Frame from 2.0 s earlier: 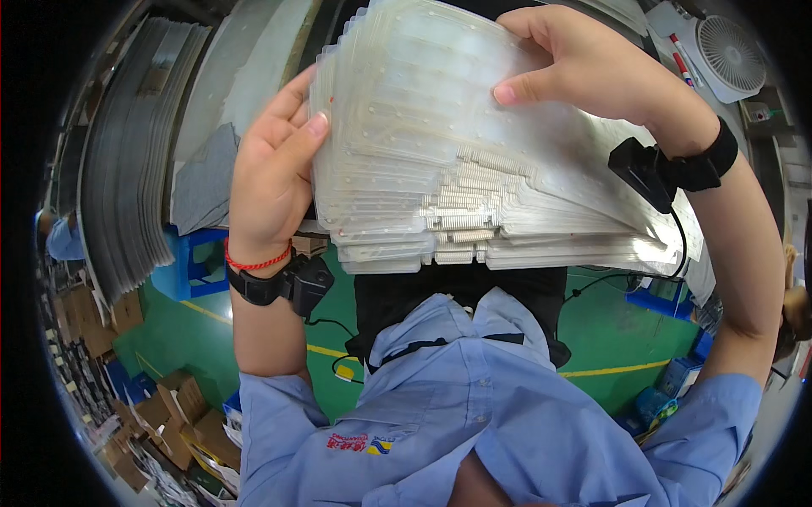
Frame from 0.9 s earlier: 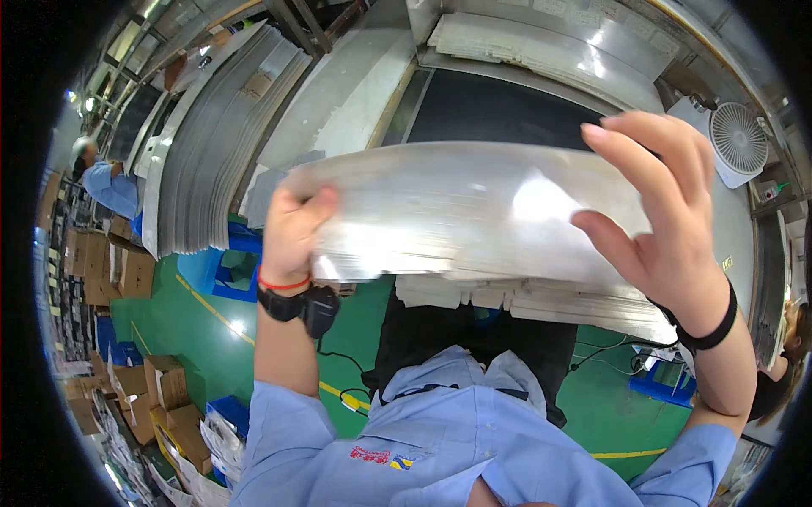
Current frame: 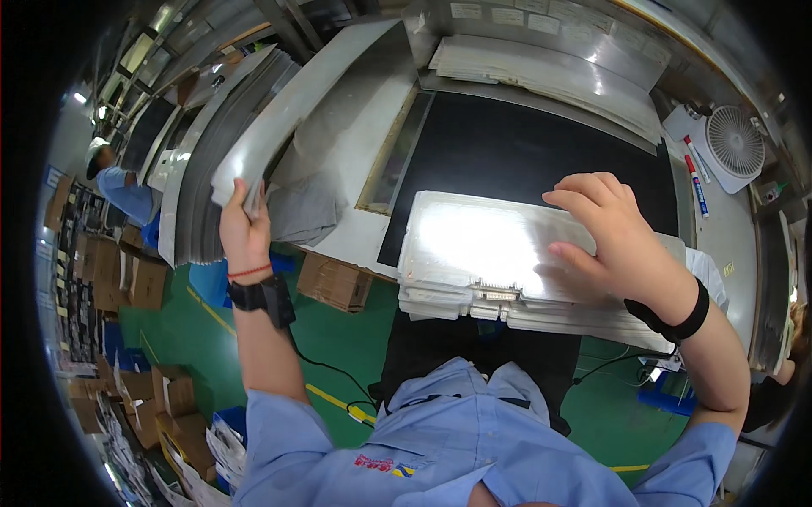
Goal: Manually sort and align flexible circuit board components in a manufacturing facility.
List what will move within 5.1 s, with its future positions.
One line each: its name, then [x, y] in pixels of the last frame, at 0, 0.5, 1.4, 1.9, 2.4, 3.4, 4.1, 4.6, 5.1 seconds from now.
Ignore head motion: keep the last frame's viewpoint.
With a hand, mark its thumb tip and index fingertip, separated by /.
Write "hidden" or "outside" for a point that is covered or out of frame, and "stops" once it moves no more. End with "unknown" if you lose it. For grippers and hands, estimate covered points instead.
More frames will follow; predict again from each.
bunch of translucent circuit sheets: [302, 91] [319, 66] [343, 73] [344, 109] stops
bunch of translucent circuit sheets: hidden hidden hidden [525, 244] [526, 244] [523, 223] [529, 218] stops
left hand: [235, 179]/[241, 174] [235, 87]/[239, 84] [258, 85]/[267, 85] [258, 166]/[258, 158] [425, 200]/[428, 185] [427, 173]/[441, 152] [426, 168]/[441, 152] [426, 170]/[443, 155] [419, 175]/[438, 156]
right hand: [562, 247]/[556, 202] [567, 269]/[562, 222] [570, 268]/[563, 216] [568, 246]/[574, 208] [567, 237]/[581, 210] [568, 227]/[572, 197] [565, 217]/[574, 188] [571, 212]/[586, 196] [572, 214]/[579, 192]

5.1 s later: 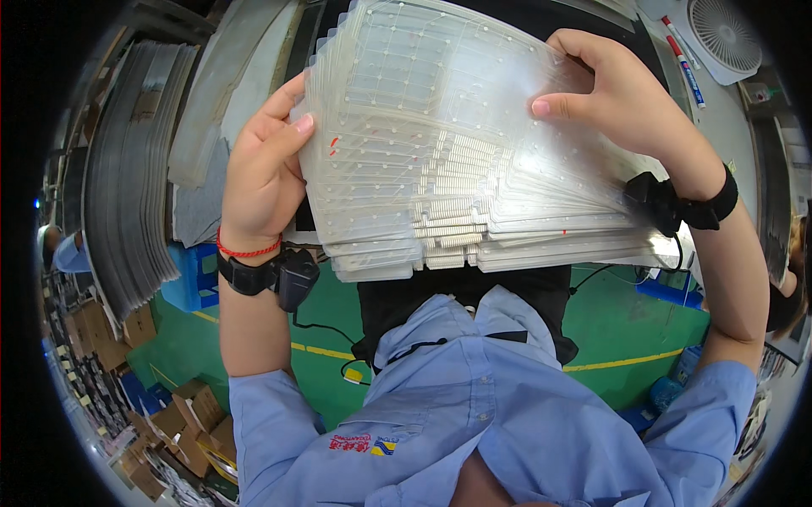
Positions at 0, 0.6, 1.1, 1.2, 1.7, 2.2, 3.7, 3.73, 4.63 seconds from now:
bunch of translucent circuit sheets: [480, 117] [470, 127] [476, 114] [470, 114] [449, 128] [439, 140] [220, 67] stops
bunch of translucent circuit sheets: hidden hidden hidden hidden hidden hidden [470, 156] [467, 152] [473, 130]
right hand: [543, 107]/[546, 76] [514, 111]/[521, 71] [519, 96]/[539, 69] [514, 97]/[532, 68] [486, 118]/[484, 66] [511, 111]/outside [531, 154]/[553, 104] [533, 151]/[553, 101] [536, 124]/[538, 83]

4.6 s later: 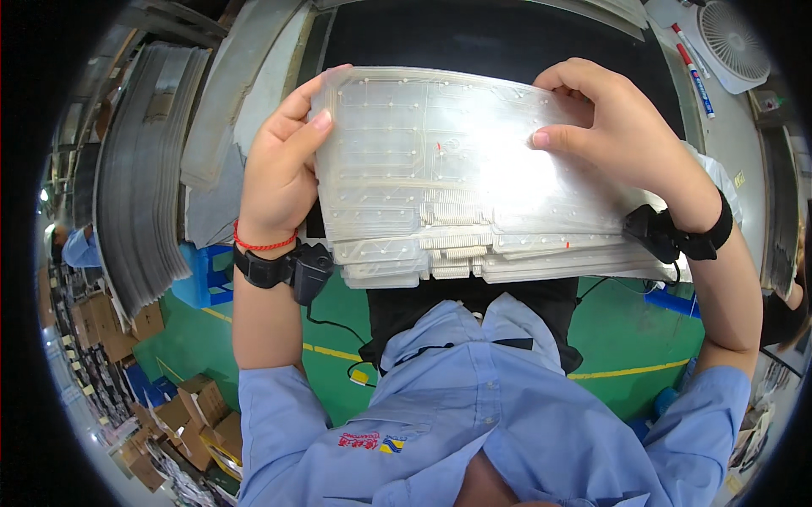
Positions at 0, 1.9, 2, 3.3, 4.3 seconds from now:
bunch of translucent circuit sheets: [480, 146] [226, 79] stops
bunch of translucent circuit sheets: hidden [491, 153] [491, 153] [481, 136] [482, 135]
left hand: [330, 110]/[345, 77] [164, 196]/[164, 186] [162, 192]/[160, 183] [331, 110]/[351, 83] [321, 121]/[345, 89]
right hand: [544, 138]/[546, 96] [553, 142]/[568, 102] [554, 142]/[570, 102] [561, 132]/[566, 87] [566, 126]/[578, 105]

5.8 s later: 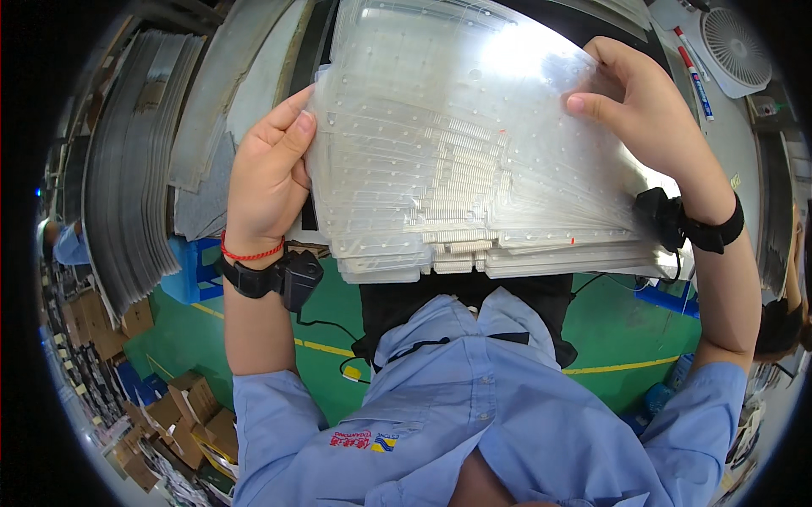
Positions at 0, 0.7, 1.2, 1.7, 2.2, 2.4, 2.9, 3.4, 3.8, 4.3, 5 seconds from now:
bunch of translucent circuit sheets: [480, 133] [477, 146] [483, 147] [485, 125] [365, 42] [185, 63] [225, 52] [221, 71] stops
thin bunch of clear circuit sheets: [488, 70] [484, 71] [500, 50] [618, 48] outside [618, 139] [546, 116] [495, 115] [455, 124] [449, 126] [486, 127]
bunch of translucent circuit sheets: hidden hidden hidden hidden hidden hidden hidden [478, 192] [478, 206] [471, 208] [482, 214]
left hand: [306, 115]/[334, 85] [298, 109]/[314, 83] [321, 82]/[356, 91] [340, 83]/[359, 72] [180, 160]/[186, 136] [159, 232]/[157, 218] [161, 168]/[167, 154] [315, 139]/[312, 93] [315, 130]/[317, 93] [319, 129]/[312, 95] [322, 145]/[331, 118]
right hand: [571, 103]/[586, 85] [577, 92]/[592, 82] [611, 89]/[619, 78] [664, 97]/[676, 87] [723, 129]/[740, 102] [703, 140]/[709, 105] [616, 126]/[617, 97] [551, 118]/[557, 92] [525, 118]/[527, 95] [549, 119]/[553, 89] [564, 133]/[561, 96]

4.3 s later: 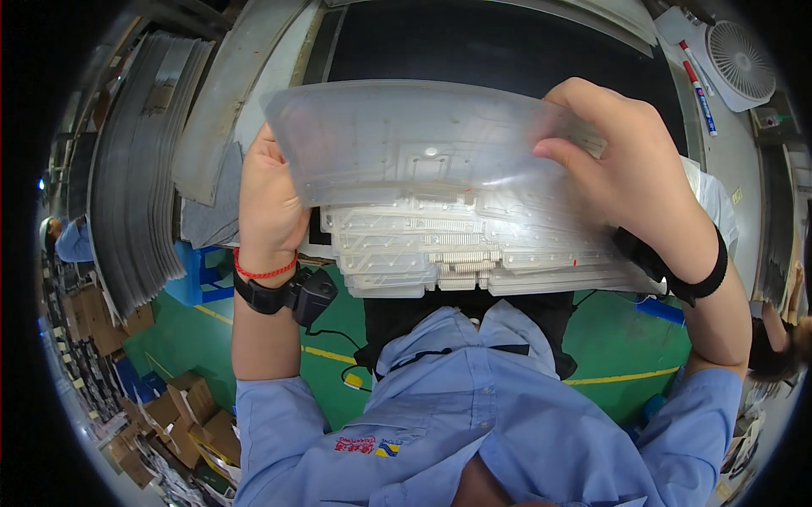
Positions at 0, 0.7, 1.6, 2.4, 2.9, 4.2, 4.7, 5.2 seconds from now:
thin bunch of clear circuit sheets: [457, 146] [492, 147] [497, 132] [502, 149] [496, 129] [536, 99] [524, 109] [509, 126]
bunch of translucent circuit sheets: [476, 226] [489, 235] [491, 227] [487, 231] [487, 221] [488, 189] [487, 197] [486, 214]
left hand: [328, 145]/[321, 109] [330, 160]/[339, 133] [319, 139]/[331, 108] [326, 183]/[337, 113] [327, 142]/[343, 112] [342, 109]/[369, 82] [337, 114]/[367, 84] [330, 117]/[355, 81]
right hand: [554, 141]/[559, 112] [569, 154]/[566, 117] [568, 151]/[582, 124] [561, 167]/[570, 131] [568, 156]/[580, 129] [586, 128]/[599, 108] [578, 139]/[589, 112] [568, 147]/[582, 122]

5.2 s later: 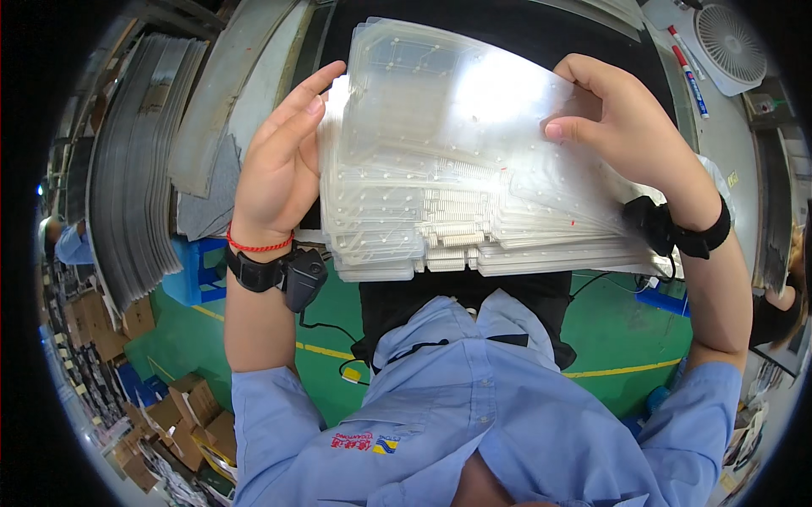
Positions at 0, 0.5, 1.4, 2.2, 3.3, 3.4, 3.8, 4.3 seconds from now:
thin bunch of clear circuit sheets: [495, 108] [484, 124] [659, 74] [642, 74] [527, 105] [533, 103] [518, 109] [537, 67]
bunch of translucent circuit sheets: [472, 190] [471, 210] [309, 48] [199, 72] [221, 75] stops
bunch of translucent circuit sheets: hidden hidden [475, 185] [475, 185] [475, 185] [475, 185] [471, 186] [491, 166]
left hand: [318, 103]/[343, 70] [299, 144]/[347, 152] [173, 210]/[177, 188] [150, 199]/[151, 182] [344, 168]/[342, 108] [346, 177]/[342, 107] [346, 161]/[350, 119] [344, 145]/[341, 112]
right hand: [555, 125]/[567, 101] [553, 135]/[563, 109] [706, 154]/[718, 137] [688, 156]/[703, 138] [575, 117]/[576, 90] [579, 116]/[582, 91] [584, 136]/[582, 104] [585, 70]/[574, 32]

